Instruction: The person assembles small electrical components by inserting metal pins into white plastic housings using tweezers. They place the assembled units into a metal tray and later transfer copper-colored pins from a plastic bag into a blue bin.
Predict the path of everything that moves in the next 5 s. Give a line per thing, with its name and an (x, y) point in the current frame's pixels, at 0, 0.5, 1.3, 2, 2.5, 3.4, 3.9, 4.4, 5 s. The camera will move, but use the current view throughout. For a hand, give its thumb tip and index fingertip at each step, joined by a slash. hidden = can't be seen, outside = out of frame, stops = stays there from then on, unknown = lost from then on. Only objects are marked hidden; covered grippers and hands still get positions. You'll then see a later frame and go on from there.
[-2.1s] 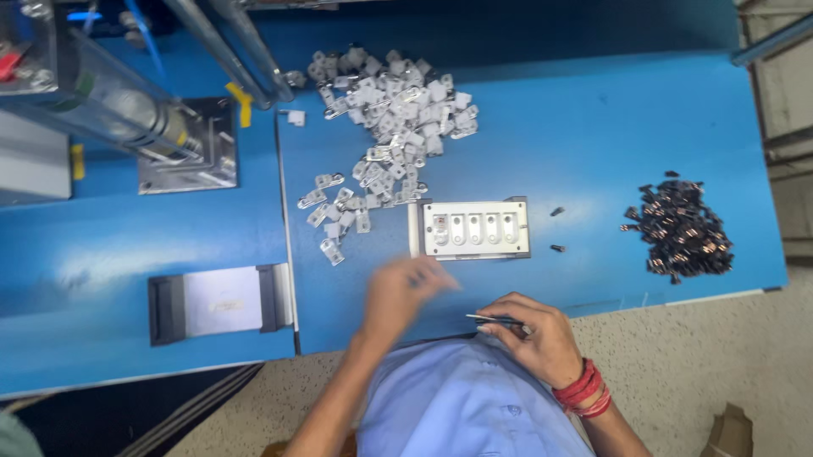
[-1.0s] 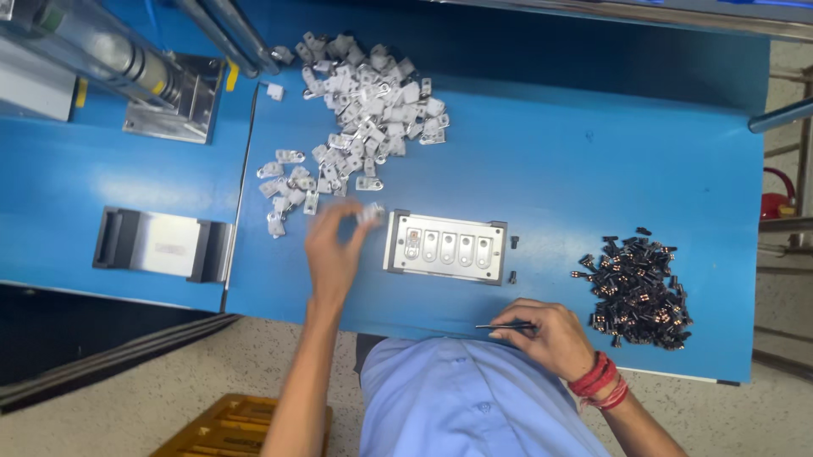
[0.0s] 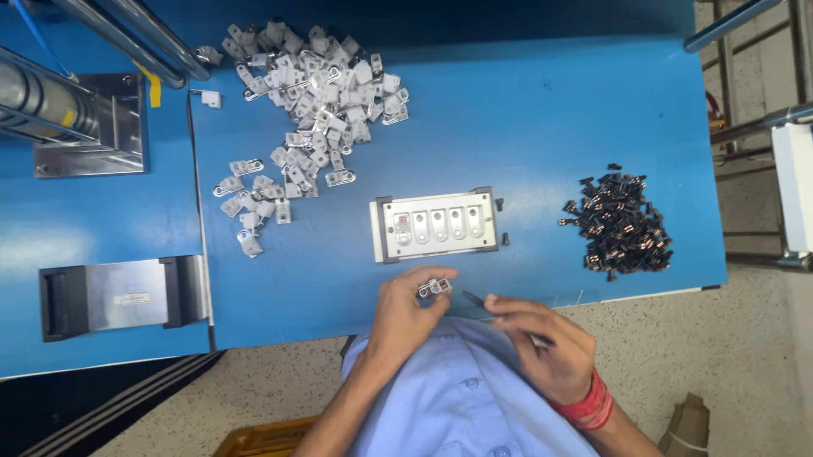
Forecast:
black tweezers: (498, 315) (506, 299) (519, 246) (484, 318) (476, 283) (517, 290) (524, 204) (513, 302) (470, 288)
white plastic housing: (436, 287) (419, 253) (425, 225) (422, 232) stops
white plastic housing: (250, 242) (250, 242) (250, 242) (263, 255) (307, 248) (434, 230) stops
left hand: (443, 298)/(451, 275) (432, 261)/(422, 238) (425, 225)/(417, 204) (270, 268)/(261, 248) (443, 313)/(443, 286) (440, 244)/(433, 219) (276, 191)/(223, 171) (357, 266)/(336, 240) (424, 286)/(412, 269)
right hand: (501, 321)/(501, 318) (499, 303)/(499, 295) (500, 254)/(508, 235) (465, 328)/(463, 317) (444, 300)/(458, 294) (519, 298)/(520, 286) (515, 205)/(518, 190) (488, 307)/(494, 297) (436, 307)/(448, 299)

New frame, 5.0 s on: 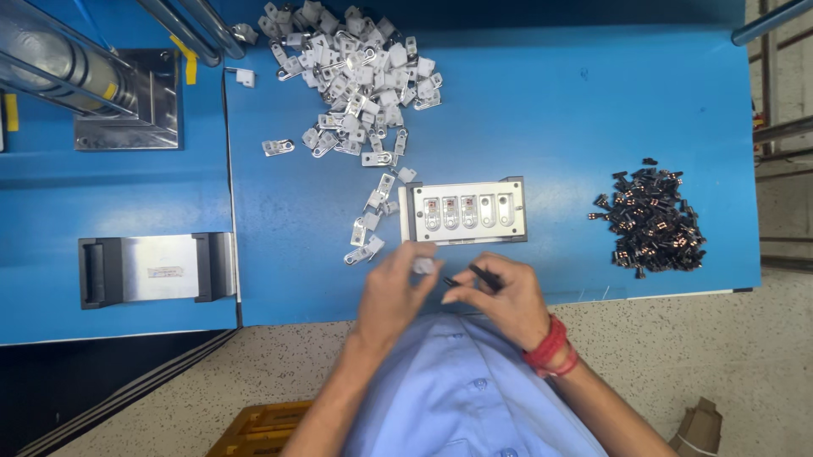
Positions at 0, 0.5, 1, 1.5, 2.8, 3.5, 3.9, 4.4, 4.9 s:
black tweezers: (485, 277) (512, 284) (513, 272) (516, 296) (533, 279) (486, 302) (500, 298) (509, 291) (514, 300)
white plastic housing: (424, 265) (450, 281) (468, 285) (479, 267) (491, 221) stops
white plastic housing: hidden hidden hidden hidden hidden (372, 251) (393, 270) (452, 283) (467, 278)
left hand: (439, 273)/(429, 254) (455, 286)/(463, 260) (477, 293)/(477, 269) (480, 278)/(487, 253) (461, 235)/(453, 201) (386, 258)/(364, 241) (405, 265)/(393, 256) (466, 283)/(465, 265) (475, 292)/(481, 259)
right hand: (450, 295)/(462, 287) (476, 296)/(482, 288) (475, 281)/(486, 277) (516, 307)/(517, 299) (511, 281)/(516, 268) (470, 312)/(466, 299) (480, 307)/(471, 295) (491, 294)/(488, 286) (506, 309)/(507, 297)

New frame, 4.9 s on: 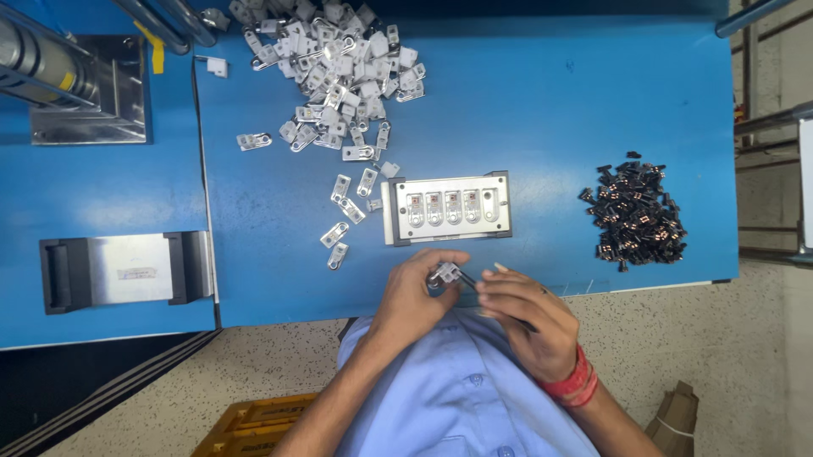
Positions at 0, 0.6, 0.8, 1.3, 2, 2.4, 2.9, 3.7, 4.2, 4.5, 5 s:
black tweezers: (489, 294) (481, 199) (512, 233) (480, 249) (613, 238) (704, 252) (655, 249) (554, 245) (504, 259) (492, 266) (469, 266)
five-slot metal tray: (452, 207) (424, 208) (369, 217) (57, 258) (115, 218) stops
white plastic housing: (434, 208) (434, 208) (337, 218) outside hidden hidden hidden hidden hidden (27, 211) (27, 211)
white plastic housing: (453, 207) (453, 207) (364, 221) (3, 275) hidden hidden hidden hidden hidden (51, 210) (51, 210)
white plastic housing: (471, 206) (471, 206) (391, 223) (42, 271) hidden hidden hidden hidden hidden (73, 209) (73, 209)
white plastic housing: (445, 273) (459, 206) (417, 222) (112, 254) hidden hidden hidden hidden hidden (97, 208) (97, 208)
white plastic housing: (338, 256) (338, 256) (338, 256) (338, 256) (338, 256) (317, 236) (334, 231) (332, 226) (333, 231) (411, 229) (412, 233)
left hand: (452, 287)/(458, 253) (418, 229)/(413, 214) (360, 234)/(358, 216) (67, 265)/(74, 256) (167, 247)/(121, 248) (324, 243)/(296, 217) (338, 240)/(316, 211) (330, 239)/(327, 218) (333, 242)/(330, 223) (408, 252)/(420, 220) (427, 255)/(432, 231)
right hand: (482, 303)/(481, 292) (448, 217)/(467, 177) (471, 251)/(491, 210) (459, 251)/(461, 231) (597, 227)/(603, 221) (691, 237)/(686, 232) (646, 237)/(647, 231) (549, 234)/(547, 219) (481, 258)/(496, 251) (447, 280)/(460, 270) (465, 273)/(462, 263)

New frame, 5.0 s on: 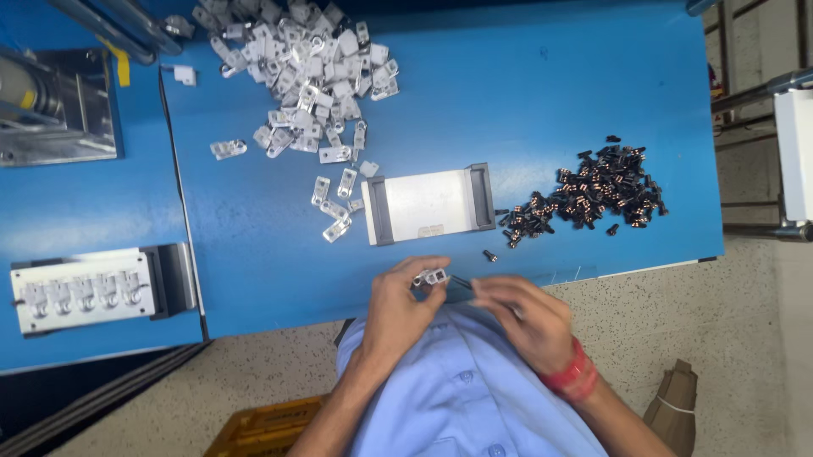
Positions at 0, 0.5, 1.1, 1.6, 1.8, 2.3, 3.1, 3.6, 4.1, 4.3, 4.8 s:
black tweezers: (485, 294) (524, 280) (513, 283) (493, 289) (481, 283) (478, 306) (520, 223) (479, 277) (490, 283) (490, 289) (476, 311)
white plastic housing: (432, 277) (411, 273) (414, 265) stops
white plastic housing: (337, 228) (337, 228) (352, 234) (431, 282) (432, 293) (435, 289) (377, 271) stops
white plastic housing: (334, 209) (334, 209) (334, 209) (334, 209) (334, 209) (334, 209) (324, 226) (417, 288) (439, 304) (420, 301) (427, 300)
small black and copper pin: (490, 255) (490, 255) (476, 280) (445, 288) hidden hidden hidden hidden hidden hidden hidden
left hand: (442, 284)/(445, 260) (419, 297)/(416, 254) (358, 244)/(345, 232) (424, 276)/(432, 258) (449, 305)/(448, 277) (441, 300)/(449, 271) (337, 232)/(323, 207) (437, 287)/(427, 260) (447, 305)/(453, 278) (444, 297)/(443, 274) (435, 304)/(443, 275)
right hand: (482, 302)/(479, 293) (518, 269)/(509, 266) (478, 287)/(481, 281) (452, 302)/(457, 283) (449, 291)/(450, 280) (466, 319)/(468, 303) (500, 223)/(504, 215) (452, 282)/(450, 276) (454, 298)/(461, 289) (472, 295)/(469, 284) (464, 327)/(466, 311)

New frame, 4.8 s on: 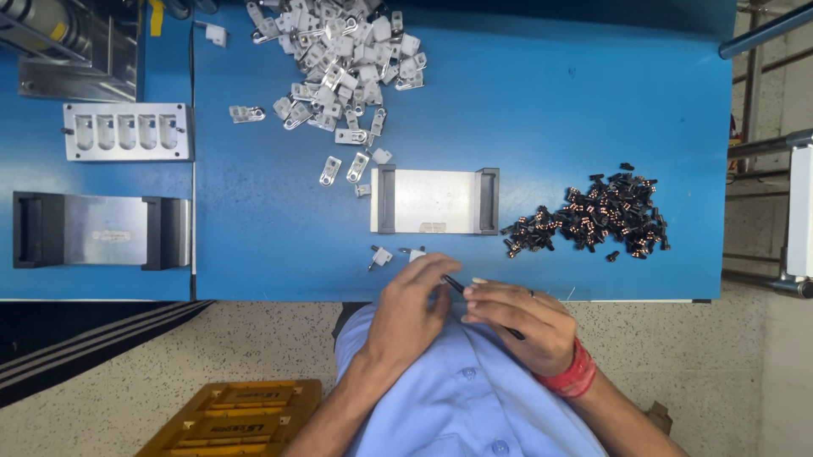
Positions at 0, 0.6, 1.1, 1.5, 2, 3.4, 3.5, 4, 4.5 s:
black tweezers: (483, 306) (492, 285) (520, 271) (568, 252) (518, 192) (474, 207) (475, 201) (547, 257) (510, 268)
five-slot metal tray: (126, 132) (126, 132) (156, 140) (467, 200) stops
white plastic housing: (415, 255) (415, 255) (415, 255) (415, 255) (415, 255) (455, 208) (461, 209) (480, 194) (480, 194)
white plastic housing: (429, 290) (430, 293) (503, 266) (576, 249) (519, 193) hidden hidden (518, 193) (518, 193)
white plastic housing: (363, 190) (363, 190) (363, 190) (363, 190) (363, 190) (363, 190) (363, 190) (404, 264) (467, 268)
left hand: (442, 296)/(453, 269) (260, 229)/(272, 177) (185, 182)/(152, 106) (464, 238)/(480, 170) (449, 283)/(444, 245) (371, 231)/(371, 196) (375, 216)/(368, 185) (417, 271)/(421, 245) (475, 276)/(481, 247)
right hand: (469, 321)/(473, 305) (450, 297)/(464, 263) (481, 288)/(501, 256) (533, 268)/(553, 236) (489, 210)/(506, 170) (449, 219)/(463, 191) (454, 217)/(470, 186) (530, 254)/(543, 243) (479, 272)/(484, 267)

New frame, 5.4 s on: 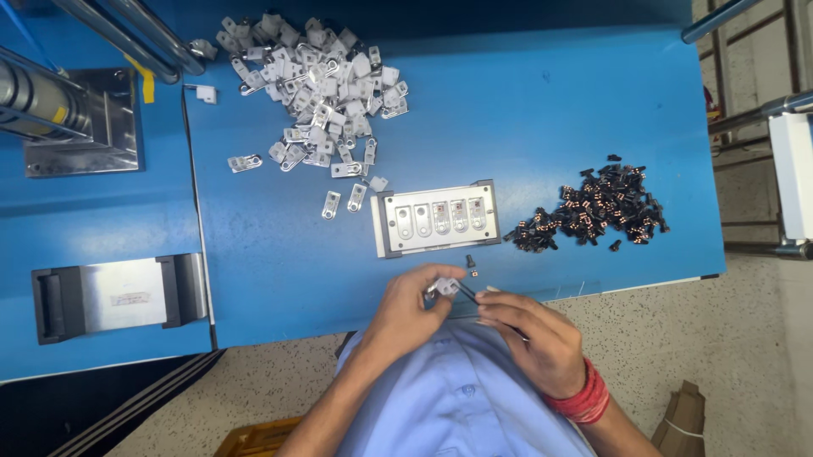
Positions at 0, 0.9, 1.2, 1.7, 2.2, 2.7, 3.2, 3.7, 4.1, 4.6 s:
black tweezers: (489, 311) (518, 278) (505, 282) (494, 291) (472, 295) (457, 266) (474, 310) (497, 275) (535, 293) (508, 275)
five-slot metal tray: (441, 217) (441, 217) (441, 217) (441, 217) (441, 217) (441, 217) (441, 217) (441, 217) (441, 217) (81, 284)
white plastic housing: (441, 217) (441, 217) (441, 217) (441, 217) (441, 217) (441, 217) (441, 217) (441, 217) (441, 217) (76, 285)
white plastic housing: (460, 215) (460, 215) (460, 215) (460, 215) (460, 215) (460, 215) (460, 215) (460, 215) (460, 215) (104, 285)
white plastic housing: (478, 212) (478, 212) (478, 212) (478, 212) (478, 212) (478, 212) (478, 212) (478, 212) (478, 212) (132, 284)
white plastic housing: (445, 287) (415, 219) (417, 218) (417, 218) (417, 218) (417, 218) (417, 218) (417, 218) (417, 218) (49, 285)
white plastic housing: (330, 204) (330, 204) (330, 204) (330, 204) (330, 204) (420, 272) (415, 285) (399, 219) (398, 224) (23, 284)
small black and copper pin: (471, 265) (471, 265) (474, 255) (470, 279) (443, 294) hidden hidden hidden hidden hidden
left hand: (442, 296)/(458, 271) (416, 225)/(406, 192) (456, 274)/(477, 254) (438, 285)/(446, 281) (365, 238)/(362, 240) (424, 287)/(419, 259) (423, 289)/(428, 265) (405, 227)/(396, 197) (446, 251)/(446, 242) (80, 295)/(78, 288)
right hand: (490, 320)/(490, 310) (518, 282)/(520, 269) (486, 282)/(492, 266) (470, 294)/(466, 273) (448, 311)/(452, 291) (426, 287)/(438, 275) (471, 315)/(468, 309) (495, 285)/(496, 275) (528, 297)/(534, 282) (505, 278)/(506, 261)

